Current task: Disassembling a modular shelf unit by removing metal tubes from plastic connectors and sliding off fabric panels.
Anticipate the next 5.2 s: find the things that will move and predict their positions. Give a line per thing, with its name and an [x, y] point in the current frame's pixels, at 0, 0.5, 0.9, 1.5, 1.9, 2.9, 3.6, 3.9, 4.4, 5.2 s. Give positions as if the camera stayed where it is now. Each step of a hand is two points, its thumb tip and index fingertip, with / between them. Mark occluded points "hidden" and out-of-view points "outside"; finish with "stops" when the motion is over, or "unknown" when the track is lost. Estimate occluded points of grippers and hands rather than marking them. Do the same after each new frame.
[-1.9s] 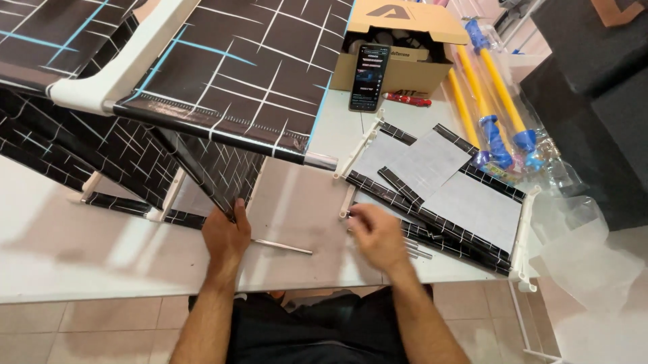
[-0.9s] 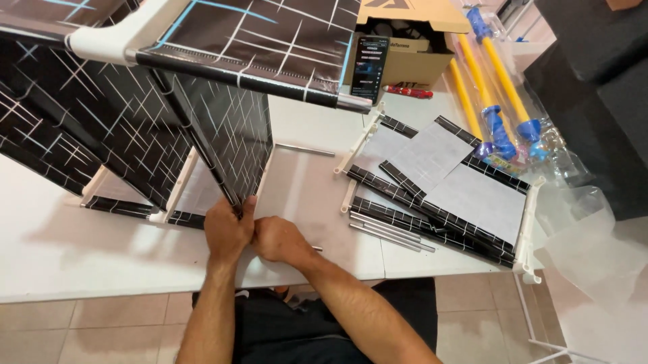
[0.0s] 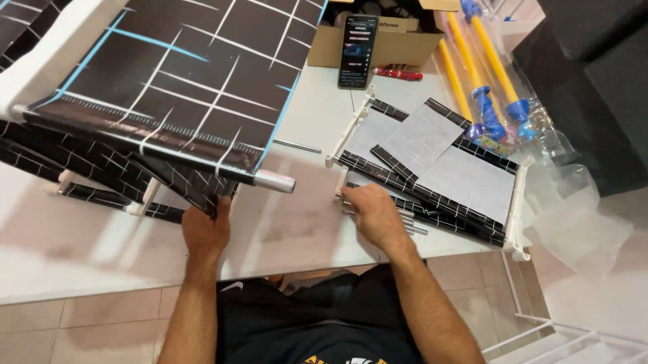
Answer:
black fabric shelf unit with white connectors: [101, 136] [88, 141] [86, 132] [85, 137] [87, 146] [74, 154] [72, 156] [16, 96] [22, 100] [25, 101]
black patterned fabric side panel: [187, 71] [201, 69] [213, 58] [215, 69] [196, 87] [195, 96] [187, 96] [152, 148] [121, 111] [134, 94]
silver metal tube: [373, 204] [365, 175] [365, 175] [365, 175] [365, 175] [362, 223] [368, 216] hidden hidden hidden
silver metal tube: [297, 146] [297, 149] [299, 147] [304, 148] [305, 150] [306, 151] [304, 153] [293, 173] [297, 169] [312, 171]
silver metal tube: [162, 150] [178, 140] [185, 137] [185, 149] [169, 163] [162, 184] [156, 187] [49, 301] [4, 259] [31, 219]
left hand: [228, 196]/[221, 221] [230, 199]/[220, 213] [231, 199]/[222, 213] [229, 200]/[223, 216] [227, 200]/[221, 219] [222, 203]/[219, 228] [219, 206]/[219, 228] [208, 215]/[200, 227] [205, 233]/[209, 236] [208, 224]/[198, 234]
right hand: [355, 201]/[340, 193] [373, 206]/[373, 193] [349, 194]/[350, 181] [376, 188]/[376, 190] [398, 185]/[394, 178] [350, 225]/[353, 223] [351, 222]/[358, 218] [298, 178]/[305, 164] [267, 167]/[272, 167] [260, 173]/[290, 179]

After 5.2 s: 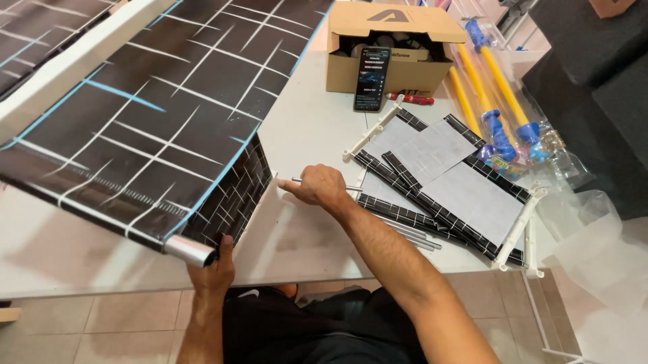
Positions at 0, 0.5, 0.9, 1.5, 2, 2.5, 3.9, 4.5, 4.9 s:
black fabric shelf unit with white connectors: [91, 116] [136, 147] [146, 147] [121, 112] [101, 79] [88, 73] [17, 103] [37, 117] [36, 117]
black patterned fabric side panel: [177, 111] [280, 89] [292, 86] [298, 77] [312, 72] [484, 113] hidden [438, 226] [438, 226]
silver metal tube: [326, 184] [358, 238] [366, 232] [365, 243] stops
silver metal tube: [86, 212] [251, 178] [280, 172] [297, 159] [297, 159] [297, 159] [329, 140] [321, 134] [329, 125]
left hand: [229, 228]/[221, 237] [263, 219]/[252, 237] [280, 226]/[261, 229] [231, 147]/[208, 82] [205, 120]/[222, 85] [217, 130]/[212, 102] [280, 143]/[238, 100] [234, 116]/[236, 93] [240, 108]/[242, 85]
right hand: [279, 184]/[305, 191] [350, 238]/[334, 228] [372, 242]/[372, 241] [369, 84]/[369, 40] [353, 61]/[358, 66] [539, 94]/[513, 98] [307, 159]/[334, 148] [239, 135]/[283, 142] [265, 132]/[309, 131]

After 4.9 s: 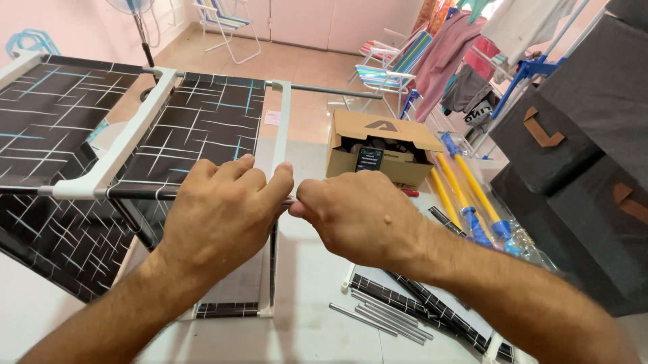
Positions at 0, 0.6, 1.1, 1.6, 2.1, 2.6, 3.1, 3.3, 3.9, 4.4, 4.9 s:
black fabric shelf unit with white connectors: [127, 182] [127, 185] [126, 187] [118, 185] [124, 184] [118, 179] [135, 171] [143, 167] [139, 180] [110, 194] [117, 185]
silver metal tube: [349, 205] [347, 206] [348, 208] [348, 205] [344, 207] [401, 195] [366, 342] [366, 331] [360, 322] stops
silver metal tube: [336, 92] [336, 92] [336, 92] [336, 92] [336, 92] [336, 92] [336, 92] [336, 92] [336, 92] [337, 106] [338, 107]
left hand: [276, 186]/[281, 170] [282, 187]/[280, 170] [276, 189]/[275, 172] [284, 190]/[280, 168] [282, 189]/[278, 170] [263, 185]/[254, 168] [258, 185]/[251, 164] [260, 185]/[254, 162] [258, 203]/[252, 195] [262, 208]/[255, 196] [260, 211]/[251, 199]
right hand: [292, 207]/[326, 208] [308, 209]/[348, 214] [317, 205]/[350, 223] [322, 206]/[346, 210] [321, 212]/[346, 196] [418, 183]/[407, 193] [358, 347]/[367, 342] [364, 336]/[370, 331] [397, 248]/[400, 243] [309, 107]/[329, 121] [290, 107]/[309, 107]

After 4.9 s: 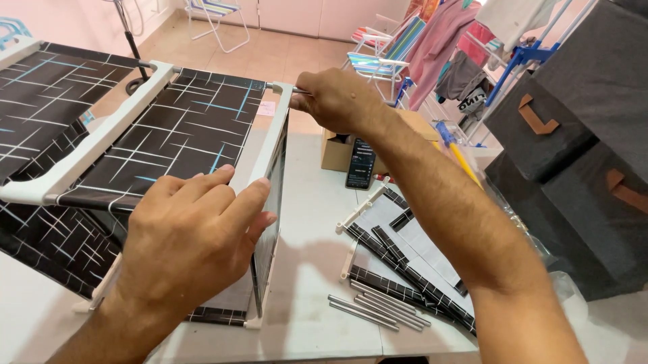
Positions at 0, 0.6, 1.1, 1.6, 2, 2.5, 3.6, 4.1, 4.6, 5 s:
black fabric shelf unit with white connectors: [116, 182] [126, 184] [119, 188] [142, 182] [174, 171] [181, 169] [191, 177] [180, 180] [164, 196] [144, 214]
silver metal tube: [339, 97] [344, 99] [353, 107] [366, 276] [389, 300] [392, 302] [391, 306] [391, 306] [391, 306] hidden
left hand: [264, 205]/[255, 193] [266, 206]/[259, 194] [272, 201]/[257, 187] [276, 197]/[263, 183] [273, 198]/[256, 182] [277, 201]/[262, 177] [288, 206]/[243, 192] [230, 221]/[209, 160] [162, 192]/[190, 175] [184, 319]/[202, 272]
right hand: [289, 98]/[308, 97] [292, 91]/[322, 108] [282, 120]/[337, 120] [353, 278]/[348, 272] [364, 310]/[366, 308] [359, 311]/[363, 309] [359, 313]/[363, 311] [358, 315]/[362, 312] [270, 329]/[269, 303] [282, 273]/[275, 270]

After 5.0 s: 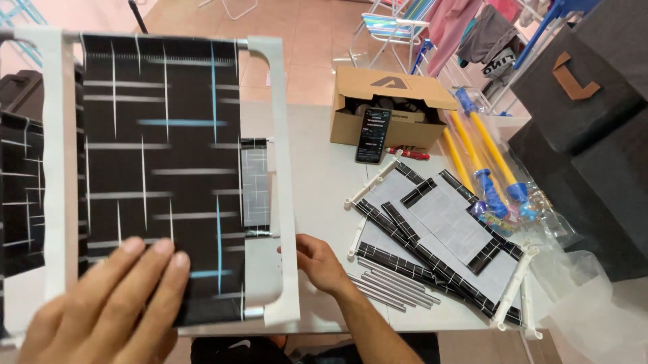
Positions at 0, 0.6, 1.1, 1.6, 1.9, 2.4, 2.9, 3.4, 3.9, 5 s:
black fabric shelf unit with white connectors: [132, 192] [159, 195] [166, 188] [166, 187] [166, 185] [165, 186] [165, 185] [146, 116] [142, 137] [141, 148]
left hand: [169, 301]/[187, 254] [250, 278]/[244, 245] [281, 244]/[262, 249] [286, 247]/[256, 256] [284, 255]/[249, 259] [280, 247]/[257, 248] [190, 162]/[163, 152] [172, 156]/[166, 143] [174, 178]/[154, 178] [110, 231]/[145, 199]
right hand: [285, 250]/[278, 246] [299, 259]/[286, 255] [303, 264]/[287, 254] [303, 267]/[284, 257] [298, 268]/[286, 254] [287, 280]/[292, 254] [282, 281]/[290, 253] [284, 281]/[298, 251] [286, 283]/[297, 253] [294, 279]/[297, 255]

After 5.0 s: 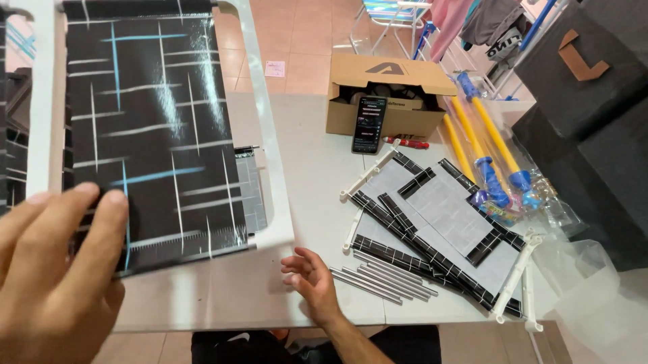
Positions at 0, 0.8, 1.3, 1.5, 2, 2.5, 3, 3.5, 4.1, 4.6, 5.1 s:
black fabric shelf unit with white connectors: [111, 152] [147, 195] [155, 192] [153, 189] [153, 187] [148, 182] [146, 192] [118, 180] [60, 149] [62, 174] [70, 169]
left hand: [84, 239]/[121, 204] [267, 242]/[248, 241] [273, 242]/[253, 251] [279, 245]/[255, 248] [273, 239]/[245, 251] [273, 242]/[235, 250] [257, 292]/[269, 273] [245, 272]/[247, 264] [226, 224]/[227, 229] [223, 192]/[214, 197] [240, 201]/[221, 196]
right hand: [291, 276]/[295, 251] [293, 269]/[286, 244] [293, 268]/[283, 249] [291, 268]/[282, 250] [292, 269]/[284, 248] [288, 274]/[284, 246] [271, 279]/[281, 249] [254, 273]/[262, 237] [260, 257]/[267, 161] [229, 218]/[228, 174] [239, 208]/[243, 174]

